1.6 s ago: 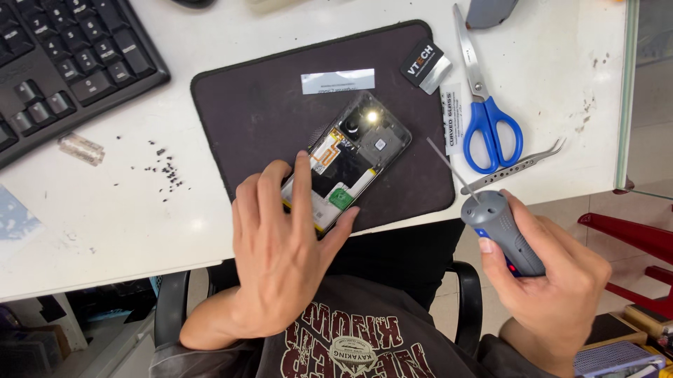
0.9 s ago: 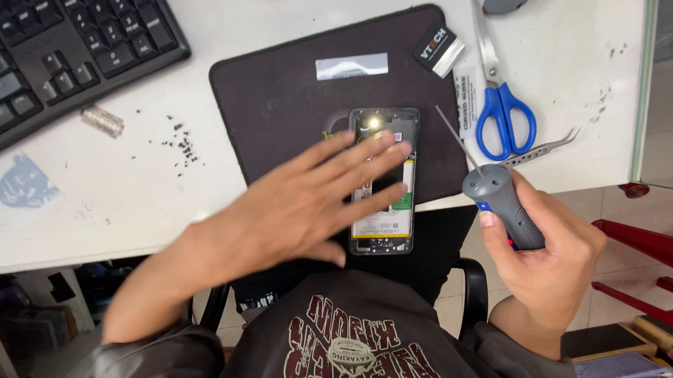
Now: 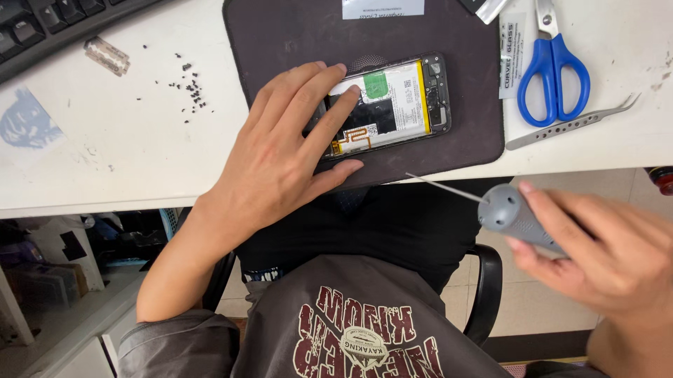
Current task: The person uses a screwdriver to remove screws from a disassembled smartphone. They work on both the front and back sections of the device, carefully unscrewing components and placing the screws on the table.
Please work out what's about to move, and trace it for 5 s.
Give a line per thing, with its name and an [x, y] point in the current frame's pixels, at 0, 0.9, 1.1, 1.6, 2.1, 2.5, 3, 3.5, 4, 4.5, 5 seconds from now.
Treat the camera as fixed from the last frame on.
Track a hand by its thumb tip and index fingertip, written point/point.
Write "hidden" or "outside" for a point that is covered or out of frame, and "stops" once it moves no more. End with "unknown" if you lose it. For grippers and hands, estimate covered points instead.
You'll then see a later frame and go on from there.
gray electric screwdriver: [517, 215] [507, 182] [507, 218] [434, 247] [429, 245] [429, 244] [427, 242] stops
left hand: [352, 163]/[349, 94] [357, 160]/[374, 110] [361, 165]/[370, 105] [394, 218]/[431, 193] [395, 213]/[428, 183] [395, 213]/[430, 183] [351, 175]/[370, 122] [347, 170]/[350, 104] [348, 167]/[349, 100] stops
right hand: [516, 226]/[530, 186] [508, 196]/[509, 153] [499, 228]/[520, 184] [422, 251]/[450, 219] [415, 249]/[444, 219] stops

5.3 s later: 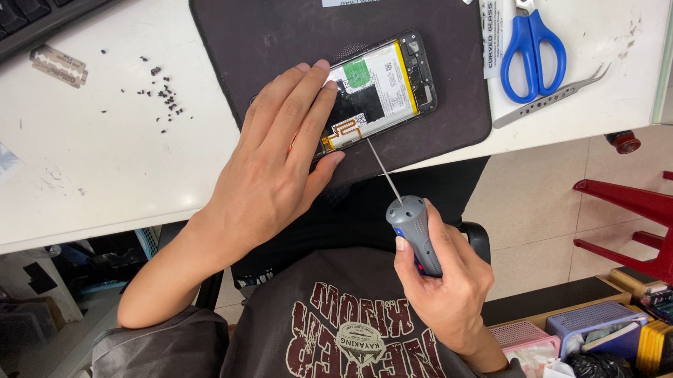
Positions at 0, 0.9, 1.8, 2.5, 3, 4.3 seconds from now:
opened smartphone with exposed battery: [345, 101] [345, 101] [345, 102] [339, 104] [340, 106] [331, 110]
gray electric screwdriver: [413, 229] [432, 224] [435, 226] [401, 238] [394, 241] [379, 247]
left hand: [335, 160]/[331, 85] [336, 158]/[329, 84] [341, 166]/[330, 82] [336, 180]/[326, 85] [335, 188]/[325, 86] [287, 188]/[275, 100]
right hand: [404, 238]/[427, 201] [421, 229]/[447, 196] [424, 231]/[448, 196] [389, 245]/[409, 207] [384, 247]/[403, 209] [371, 253]/[388, 216]

